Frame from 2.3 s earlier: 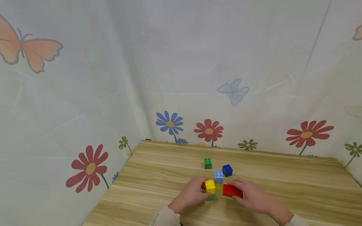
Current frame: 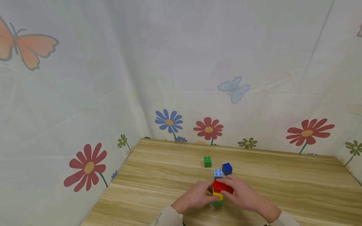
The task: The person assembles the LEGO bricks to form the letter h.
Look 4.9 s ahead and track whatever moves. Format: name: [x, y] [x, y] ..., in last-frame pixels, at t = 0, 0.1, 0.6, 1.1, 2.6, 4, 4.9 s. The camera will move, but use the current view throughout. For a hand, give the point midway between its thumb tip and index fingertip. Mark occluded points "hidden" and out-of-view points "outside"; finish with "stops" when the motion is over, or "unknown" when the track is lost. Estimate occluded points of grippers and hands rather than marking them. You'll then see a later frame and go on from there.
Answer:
left hand: [216, 191] [216, 191] [216, 191] [216, 191] [213, 187] [212, 185] [210, 184]
right hand: [213, 186] [213, 186] [213, 187] [214, 187] [214, 187] [217, 185] [221, 173]

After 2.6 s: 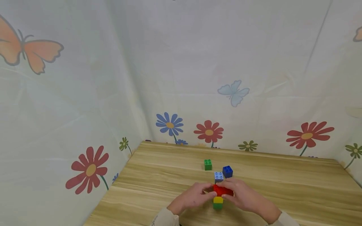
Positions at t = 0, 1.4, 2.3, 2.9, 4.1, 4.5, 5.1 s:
light blue and yellow brick stack: [219, 177] [219, 177] [219, 177] [219, 177] [225, 179] [230, 184] [233, 189]
right hand: [214, 190] [217, 188] [221, 175] [217, 174] [220, 179] [224, 181] [227, 184]

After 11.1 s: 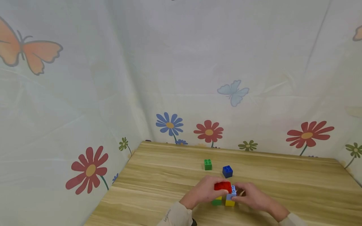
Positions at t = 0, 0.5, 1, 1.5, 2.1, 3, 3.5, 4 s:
left hand: [224, 185] [220, 186] [217, 187] stops
right hand: [224, 191] [226, 192] [230, 178] [226, 170] [222, 168] [224, 172] [224, 171] [222, 169]

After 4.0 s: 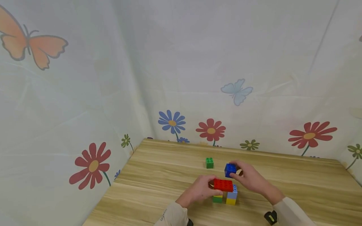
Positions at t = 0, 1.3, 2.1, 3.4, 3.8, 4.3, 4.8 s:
dark blue square brick: [230, 170] [221, 177] [220, 178] [218, 178] [217, 177] stops
right hand: [224, 168] [214, 174] [213, 177] [213, 177] [211, 175] stops

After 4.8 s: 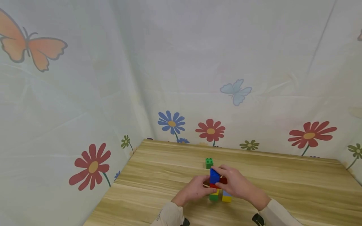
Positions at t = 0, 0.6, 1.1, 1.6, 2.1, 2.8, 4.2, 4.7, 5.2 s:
yellow and green brick stack: [214, 196] [214, 196] [214, 196] [214, 195] [215, 195] [214, 196] [205, 196] stops
long red brick: [219, 184] [219, 184] [219, 184] [220, 184] [220, 183] [220, 184] [210, 184] stops
light blue and yellow brick stack: [227, 195] [227, 196] [227, 196] [227, 195] [227, 196] [227, 196] [218, 192] stops
dark blue square brick: [215, 176] [215, 176] [215, 177] [215, 177] [215, 178] [215, 177] [205, 178] stops
left hand: [214, 182] [214, 182] [214, 183] [214, 183] [214, 185] [213, 184] [204, 183] stops
right hand: [209, 175] [209, 176] [209, 176] [209, 176] [209, 177] [209, 176] [214, 163] [209, 161] [206, 160]

